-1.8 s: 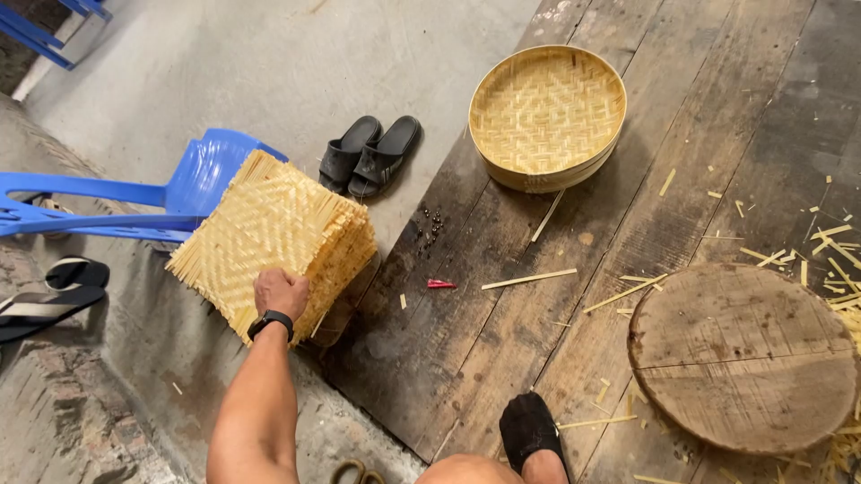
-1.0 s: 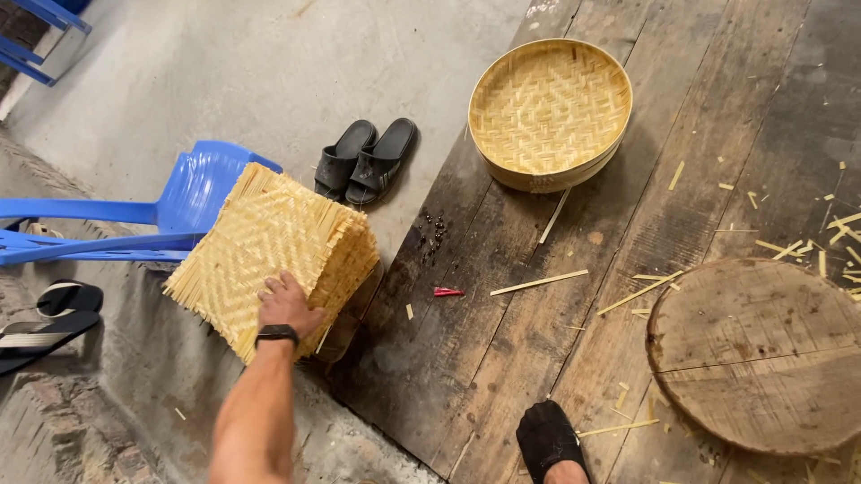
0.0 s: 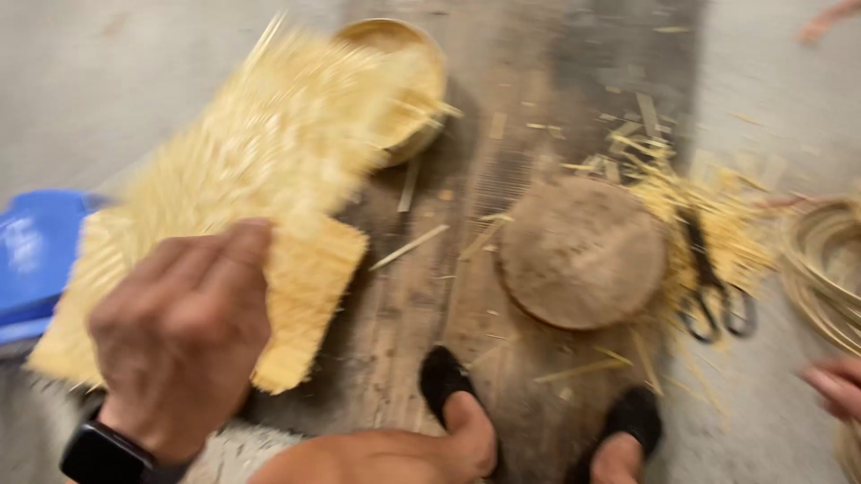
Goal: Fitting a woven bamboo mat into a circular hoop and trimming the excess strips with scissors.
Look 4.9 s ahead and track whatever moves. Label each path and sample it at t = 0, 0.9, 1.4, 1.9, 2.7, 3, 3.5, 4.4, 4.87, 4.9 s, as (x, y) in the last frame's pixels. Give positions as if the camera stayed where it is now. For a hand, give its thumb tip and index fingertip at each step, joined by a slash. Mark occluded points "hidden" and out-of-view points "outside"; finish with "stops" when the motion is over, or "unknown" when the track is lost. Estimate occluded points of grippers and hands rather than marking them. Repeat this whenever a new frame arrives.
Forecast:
woven bamboo mat (tray base): (262, 155) (573, 255) (597, 241) (568, 242) (588, 242) (583, 242) (600, 247) stops
bamboo hoop: hidden hidden hidden hidden outside outside outside outside (689, 217) (687, 239)
left hand: (263, 249)/(269, 225) (482, 260)/(472, 260) (526, 273)/(527, 282) (488, 256)/(469, 243) (482, 264)/(452, 254) (475, 266)/(445, 261) (469, 261)/(429, 236) (858, 275)/outside (538, 213)/(558, 211) (537, 214)/(558, 211)
right hand: (797, 377)/(806, 378) (643, 272)/(662, 264) (564, 304)/(572, 271) (557, 303)/(566, 266) outside outside (859, 281)/outside outside outside/(819, 258) outside/(817, 264)

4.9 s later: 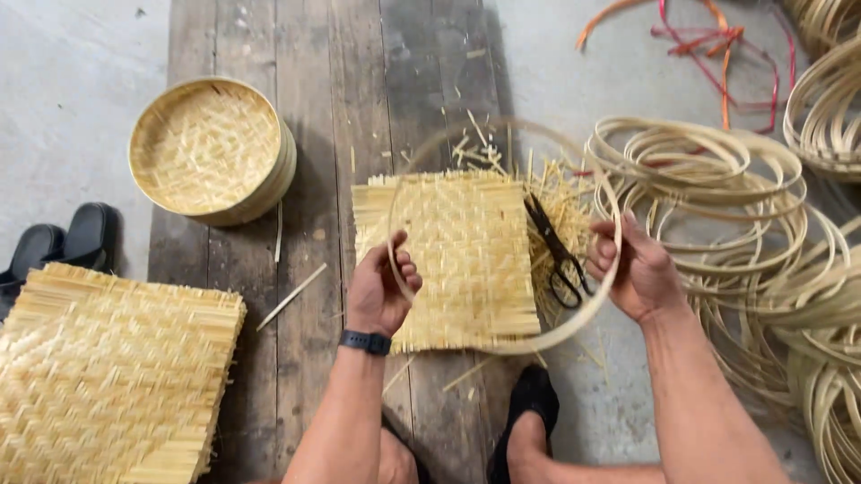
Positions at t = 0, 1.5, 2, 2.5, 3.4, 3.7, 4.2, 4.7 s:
woven bamboo mat (tray base): (448, 261) (448, 261) (448, 261) (448, 261) (462, 247) (467, 246) (453, 265) (444, 267)
bamboo hoop: (504, 235) (445, 262) (444, 273) (431, 273) (445, 269) (452, 263) (443, 279) (440, 276)
left hand: (381, 237)/(400, 231) (353, 264)/(355, 255) (363, 285)/(357, 276) (360, 279)/(356, 276) (420, 209)/(410, 188) (438, 195)/(439, 190) (437, 199)/(431, 209) (435, 198)/(434, 212)
right hand: (629, 215)/(595, 235) (535, 244)/(539, 237) (516, 262)/(525, 254) (513, 255)/(516, 253) (421, 339)/(425, 289) (430, 318)/(420, 301) (447, 200)/(446, 212) (489, 206)/(489, 237)

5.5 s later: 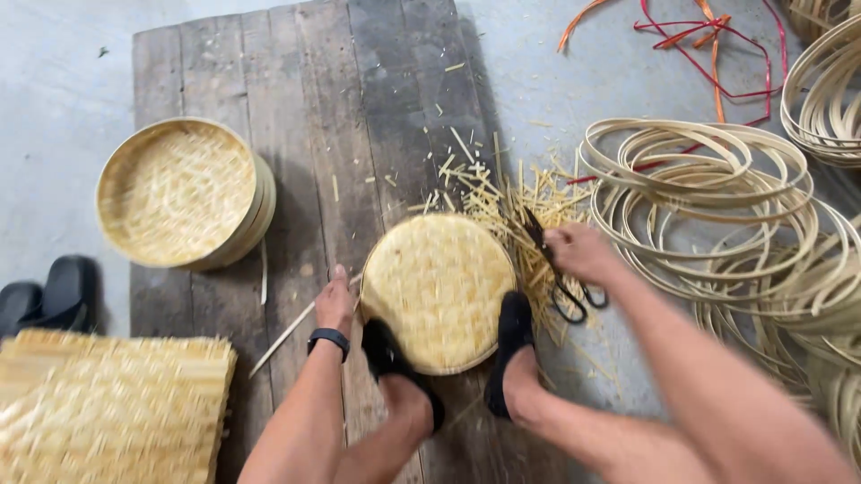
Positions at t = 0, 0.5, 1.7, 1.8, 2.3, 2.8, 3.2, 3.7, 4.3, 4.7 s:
woven bamboo mat (tray base): (437, 292) (451, 297) (482, 317) (480, 319) (475, 325) (478, 327) (480, 333) (471, 326) stops
bamboo hoop: (437, 294) (451, 300) (478, 314) (477, 317) (472, 322) stops
black scissors: (556, 269) (556, 269) (578, 287) (588, 299) (547, 291) (551, 292) (548, 290) (539, 283) stops
left hand: (336, 265)/(339, 277) (359, 290)/(367, 310) (450, 325)/(437, 278) (453, 307)/(450, 265) (512, 341)/(494, 282) (507, 360)/(512, 296) (502, 377)/(522, 319) (526, 347)/(480, 299) (513, 370)/(489, 305) (505, 377)/(497, 312)
right hand: (550, 233)/(555, 237) (545, 286)/(547, 285) (589, 330)/(602, 307) (588, 336)/(591, 323) (559, 310)/(583, 296) (574, 306)/(585, 297) (565, 303)/(577, 286) (564, 301)/(574, 285) (564, 303)/(577, 289) (550, 303)/(580, 290)

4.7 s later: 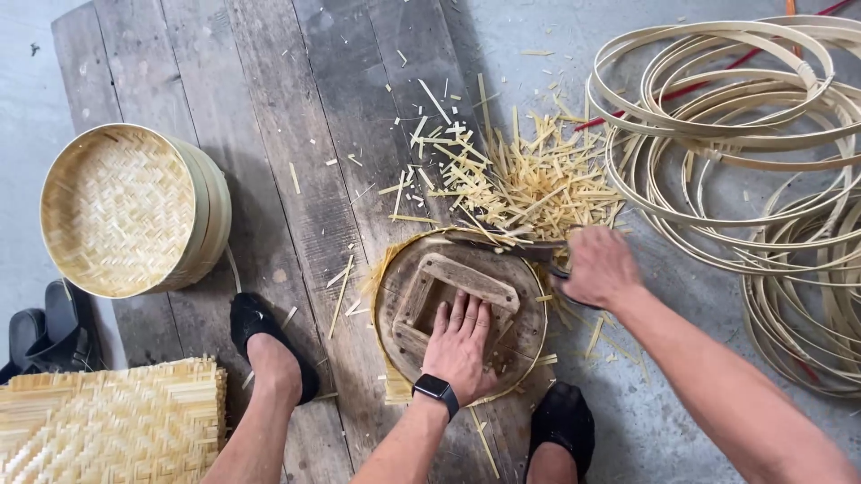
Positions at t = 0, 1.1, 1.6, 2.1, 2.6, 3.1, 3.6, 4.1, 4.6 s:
black scissors: (538, 251) (535, 256) (555, 262) (566, 271) (563, 264) (555, 257) (563, 263) stops
left hand: (496, 374)/(481, 300) (503, 341)/(459, 278) (495, 364)/(484, 286) (498, 366)/(484, 289) (478, 378)/(490, 304) (494, 378)/(483, 296) (525, 312)/(458, 282) (521, 348)/(472, 292) (507, 376)/(483, 303)
right hand: (549, 274)/(584, 254) (545, 276)/(578, 254) (566, 283)/(600, 263) (599, 283)/(610, 289) (596, 273)/(613, 280) (584, 269)/(598, 265) (593, 268)/(612, 276) (599, 264)/(612, 265) (603, 261)/(614, 269)

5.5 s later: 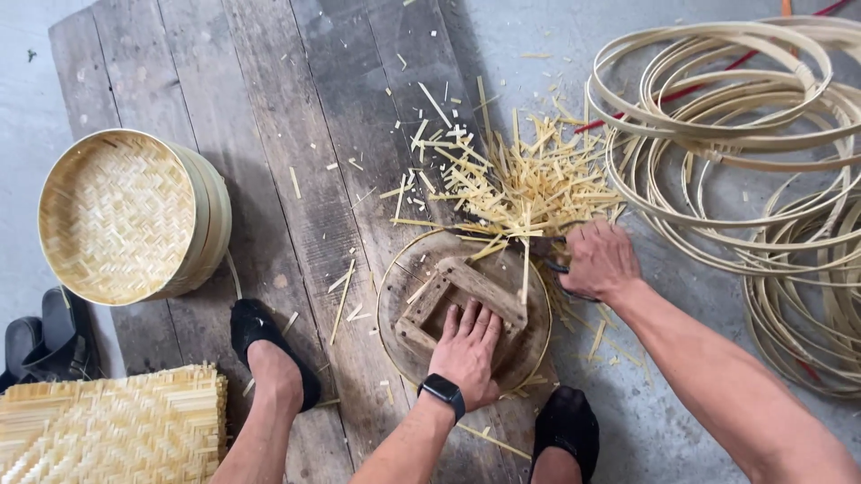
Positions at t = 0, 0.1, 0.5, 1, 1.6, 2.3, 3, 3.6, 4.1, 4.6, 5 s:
bamboo hoop: (464, 315) (462, 311) (464, 322) (461, 333) (443, 323) (449, 338) (445, 339) (449, 339) (456, 335) (452, 344) (471, 351)
round wooden mould: (464, 315) (462, 311) (464, 322) (461, 333) (443, 323) (449, 338) (445, 340) (454, 341) (456, 338) (452, 345) (470, 352)
black scissors: (541, 246) (555, 247) (523, 245) (604, 236) (587, 316) (551, 280) (596, 246) (598, 271) stops
left hand: (494, 386)/(493, 310) (482, 382)/(494, 314) (473, 389)/(495, 326) (483, 371)/(486, 362) (483, 377)/(488, 282) (504, 355)/(465, 291) (498, 339)/(460, 285) (474, 252)/(457, 253) (395, 277)/(391, 274) (379, 330)/(377, 332) (400, 381)/(394, 382)
right hand: (567, 261)/(582, 253) (596, 251)/(611, 263) (560, 260)/(568, 241) (606, 273)/(646, 257) (585, 348)/(624, 323) (588, 288)/(602, 292) (598, 274)/(632, 273) (514, 292)/(516, 288) (539, 324)/(548, 313) (536, 350)/(544, 337) (550, 365)/(555, 348)

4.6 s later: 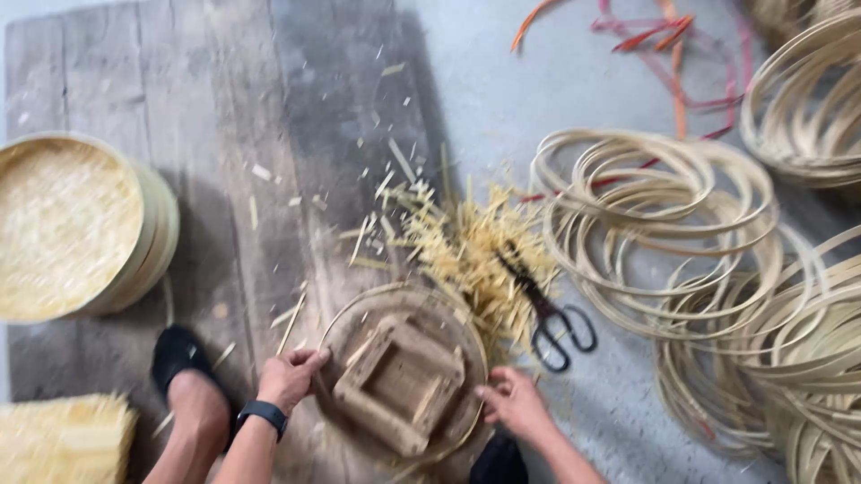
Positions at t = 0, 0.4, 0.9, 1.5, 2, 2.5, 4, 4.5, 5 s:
woven bamboo mat (tray base): hidden hidden hidden hidden (290, 304) (328, 340) (358, 267) (36, 225) (46, 228)
bamboo hoop: (401, 376) (418, 384) (399, 338) (382, 333) (292, 302) (329, 339) (358, 267) (41, 225) (51, 227)
round wooden mould: (401, 376) (420, 383) (402, 337) (392, 324) (513, 361) hidden (435, 348) stops
left hand: (328, 358)/(324, 360) (343, 413)/(336, 415) (382, 428)/(376, 428) (354, 396)/(323, 376) (188, 301)/(202, 307) (227, 289)/(249, 291) (312, 366)/(337, 342) (94, 299)/(111, 276) (114, 307)/(92, 274)
right hand: (481, 383)/(489, 373) (493, 398)/(498, 384) (470, 371)/(476, 368) (361, 358)/(382, 318) (561, 375)/(502, 321) (460, 340)/(457, 329) (588, 435)/(592, 419) unknown

